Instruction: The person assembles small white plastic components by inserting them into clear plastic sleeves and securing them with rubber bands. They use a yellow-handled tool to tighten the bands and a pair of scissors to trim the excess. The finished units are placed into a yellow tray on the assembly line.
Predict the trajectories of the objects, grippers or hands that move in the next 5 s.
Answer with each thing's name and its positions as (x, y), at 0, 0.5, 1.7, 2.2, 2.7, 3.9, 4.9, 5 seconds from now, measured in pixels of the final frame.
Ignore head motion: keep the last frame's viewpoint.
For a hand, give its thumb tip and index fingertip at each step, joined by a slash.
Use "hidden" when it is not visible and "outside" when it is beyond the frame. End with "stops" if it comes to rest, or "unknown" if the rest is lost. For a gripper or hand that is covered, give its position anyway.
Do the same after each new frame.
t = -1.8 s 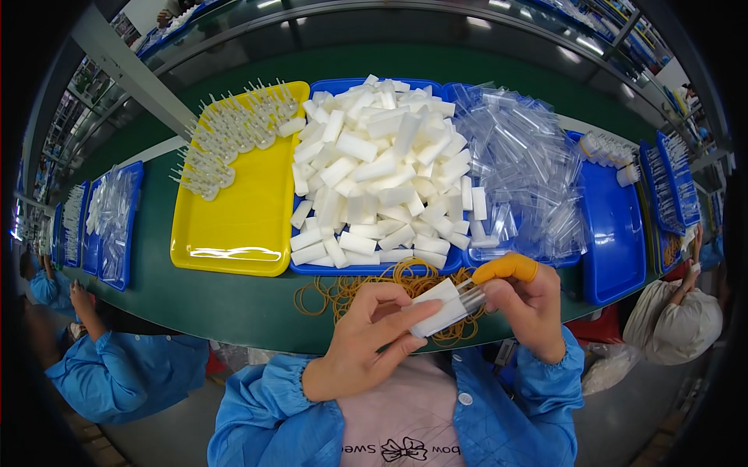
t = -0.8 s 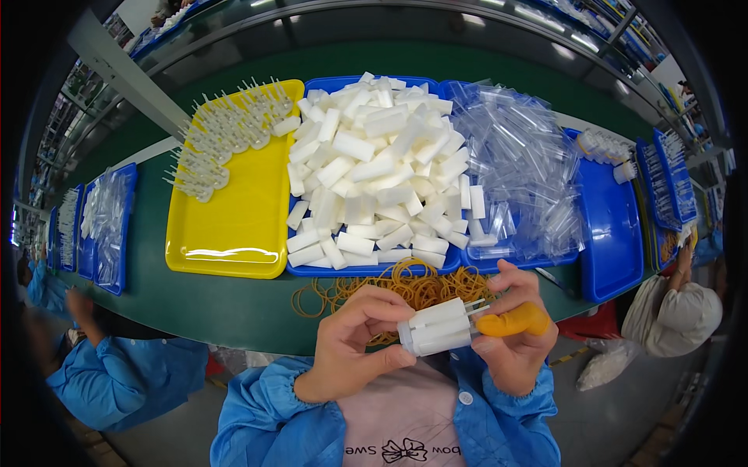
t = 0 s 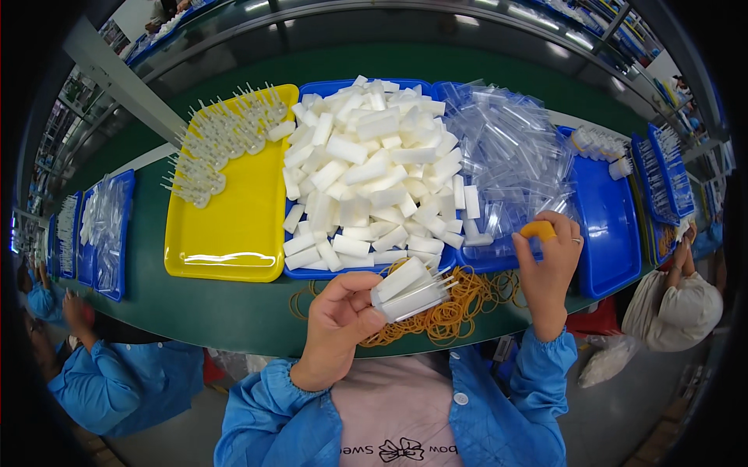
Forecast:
white pronged holder with foam pieces: (408, 291) (420, 305) (435, 316) (432, 314) (426, 298) (428, 312) (404, 294) (408, 297)
clear plastic sleeve: hidden (495, 276) (481, 289) (475, 300) (463, 305) (434, 325) (414, 308) (417, 311)
left hand: (383, 318)/(378, 280) (404, 340)/(393, 303) (414, 350)/(427, 308) (411, 344)/(433, 313) (401, 332)/(425, 312) (410, 350)/(399, 309) (384, 326)/(373, 289) (389, 330)/(378, 292)
right hand: (521, 240)/(532, 225) (515, 285)/(534, 225) (493, 305)/(519, 253) (488, 317)/(506, 270) (478, 312)/(500, 268) (453, 329)/(461, 310) (504, 259)/(509, 244) (512, 260)/(518, 245)

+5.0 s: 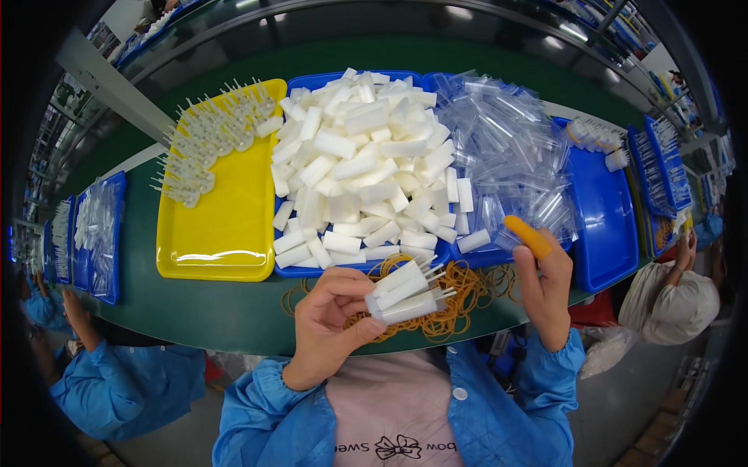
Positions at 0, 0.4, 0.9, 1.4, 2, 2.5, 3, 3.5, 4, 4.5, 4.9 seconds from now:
white pronged holder with foam pieces: (402, 294) (419, 304) (425, 307) (431, 311) (446, 318) (442, 301) (442, 322) (426, 313) (420, 324) (282, 278) (269, 290)
clear plastic sleeve: (510, 241) (497, 271) (475, 283) (474, 298) (484, 307) (475, 318) (456, 301) (435, 298) hidden hidden hidden
left hand: (383, 328)/(371, 290) (398, 343)/(384, 311) (408, 342)/(410, 297) (405, 339)/(425, 318) (421, 348)/(447, 314) (415, 336)/(426, 298) (436, 338)/(453, 291) (431, 340)/(447, 295) (405, 320)/(439, 290) (260, 272)/(300, 236) (317, 308)/(295, 253)
right hand: (508, 255)/(515, 239) (500, 274)/(505, 239) (473, 299)/(495, 266) (475, 308)/(492, 278) (483, 311)/(510, 284) (489, 320)/(513, 291) (457, 322)/(473, 261) (417, 340)/(426, 277) (415, 351)/(406, 304) (430, 275)/(436, 248) (418, 247)/(422, 240)

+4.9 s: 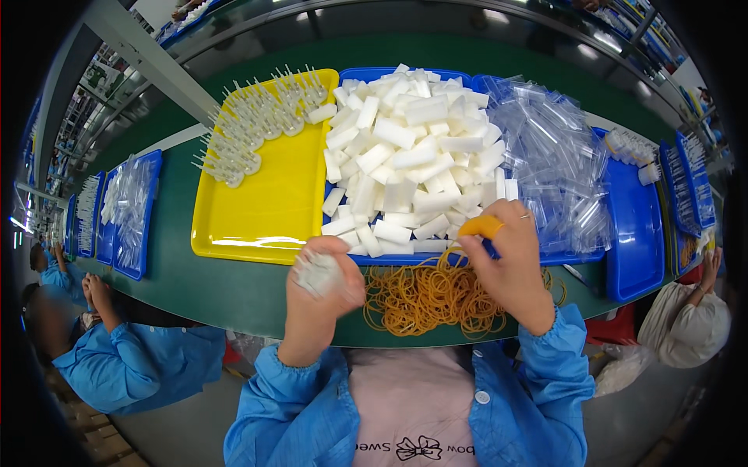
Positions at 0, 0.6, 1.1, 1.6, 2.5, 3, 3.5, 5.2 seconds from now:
white pronged holder with foam pieces: (317, 273) (442, 324) (374, 297) (424, 314) (386, 281) (425, 301) (438, 310) (440, 313)
yellow rubber band: (453, 253) (433, 298) (409, 346) (401, 326) (387, 293) (426, 308) (441, 314) (439, 316)
slim metal tweezers: (576, 274) (576, 274) (576, 274) (576, 274) (569, 290) (610, 314) (538, 249) (531, 250)
left hand: (365, 294)/(345, 238) (452, 327)/(454, 298) (371, 319)/(381, 281) (422, 317)/(425, 250) (370, 280)/(400, 240) (412, 302)/(448, 273) (423, 294)/(462, 288) (421, 284)/(463, 283)
right hand: (465, 242)/(470, 234) (449, 307)/(448, 294) (466, 384)/(454, 366) (424, 334)/(436, 275) (576, 306)/(583, 297) (614, 316)/(604, 297) (537, 248)/(516, 251) (519, 254)/(503, 255)

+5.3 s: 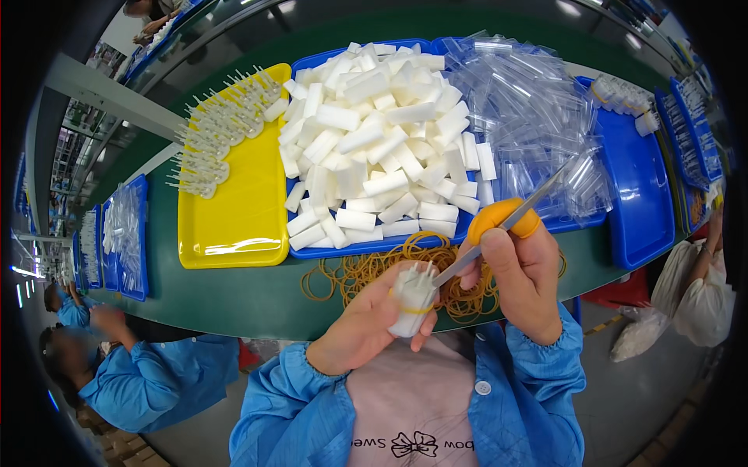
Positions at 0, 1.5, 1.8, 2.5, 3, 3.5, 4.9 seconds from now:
white pronged holder with foam pieces: (413, 304) (418, 316) (421, 314) (411, 295) (461, 314) (448, 310) (442, 293)
yellow rubber band: (413, 309) (416, 324) (422, 321) (411, 296) (462, 313) (451, 313) (443, 291)
slim metal tweezers: (508, 223) (518, 233) (490, 241) (586, 248) hidden hidden hidden
left hand: (385, 279)/(437, 267) (393, 269)/(449, 281) (404, 290)/(450, 283) (374, 256)/(436, 255) (445, 293)/(483, 291) (440, 302)/(466, 269) (425, 279)/(454, 263)
right hand: (489, 231)/(472, 233) (503, 241)/(483, 236) (479, 247)/(462, 245) (597, 252)/(603, 241) (449, 361)/(478, 274) (447, 346)/(466, 278) (447, 323)/(455, 270)

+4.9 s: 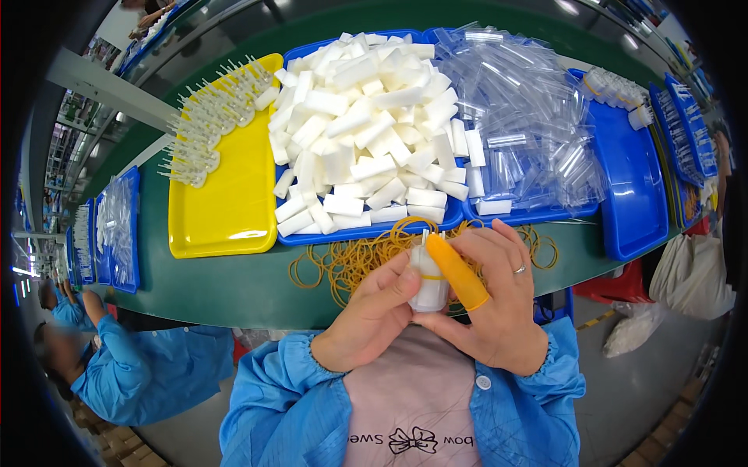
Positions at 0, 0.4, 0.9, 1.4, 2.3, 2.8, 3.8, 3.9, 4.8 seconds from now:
white pronged holder with foam pieces: (429, 278) (427, 285) (434, 340) (642, 123) (636, 118) stops
white pronged plastic holder: hidden hidden hidden hidden hidden hidden (187, 216) (228, 245) (390, 303)
white foam piece: (493, 208) (493, 208) (493, 208) (493, 208) (493, 208) (504, 211) (532, 221) (517, 248) (447, 253)
left hand: (412, 263)/(442, 249) (413, 272)/(452, 260) (437, 332)/(457, 294) (257, 250)/(277, 231) (209, 243)/(217, 228) (177, 257)/(182, 245) (198, 236)/(190, 227) (236, 269)/(224, 252) (368, 335)/(371, 315)
right hand: (435, 309)/(442, 254) (436, 311)/(432, 262) (446, 367)/(439, 307) (644, 119)/(654, 112) (510, 222)/(509, 198) (498, 231)/(494, 205) (549, 221)/(543, 203) (535, 239)/(524, 224) (465, 238)/(458, 223)

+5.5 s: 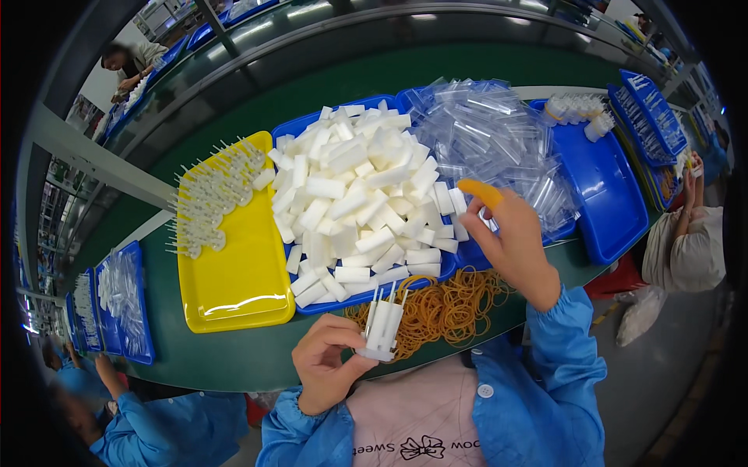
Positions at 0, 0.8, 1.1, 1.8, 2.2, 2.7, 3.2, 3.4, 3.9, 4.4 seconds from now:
white pronged plastic holder: (381, 327) (421, 331) (422, 332) (421, 334) (424, 326) (427, 325) (402, 310) (370, 295) (374, 297) (437, 325)
white foam piece: (387, 326) (429, 336) (431, 338) (434, 341) (442, 334) (445, 332) (417, 313) (383, 298) (386, 301) (445, 328)
white foam piece: (458, 201) (457, 272) (458, 280) (449, 303) (434, 323) (436, 320) (406, 302) (372, 287) (377, 290) (433, 319)
white foam piece: hidden hidden hidden hidden (481, 249) (481, 249) (481, 249) (480, 251) (486, 254) (483, 269)
left hand: (378, 358)/(364, 340) (401, 361)/(408, 350) (401, 360)/(411, 351) (397, 359)/(410, 352) (404, 346)/(399, 332) (405, 349)/(404, 327) (383, 335)/(375, 312) (352, 318)/(341, 297) (355, 321)/(345, 299) (412, 351)/(416, 345)
right hand: (464, 223)/(468, 200) (476, 249)/(458, 233) (473, 257)/(458, 234) (462, 282)/(451, 259) (445, 303)/(436, 282) (461, 308)/(446, 276) (481, 261)/(474, 229) (485, 260)/(479, 240) (491, 266)/(481, 252) (506, 253)/(496, 240)

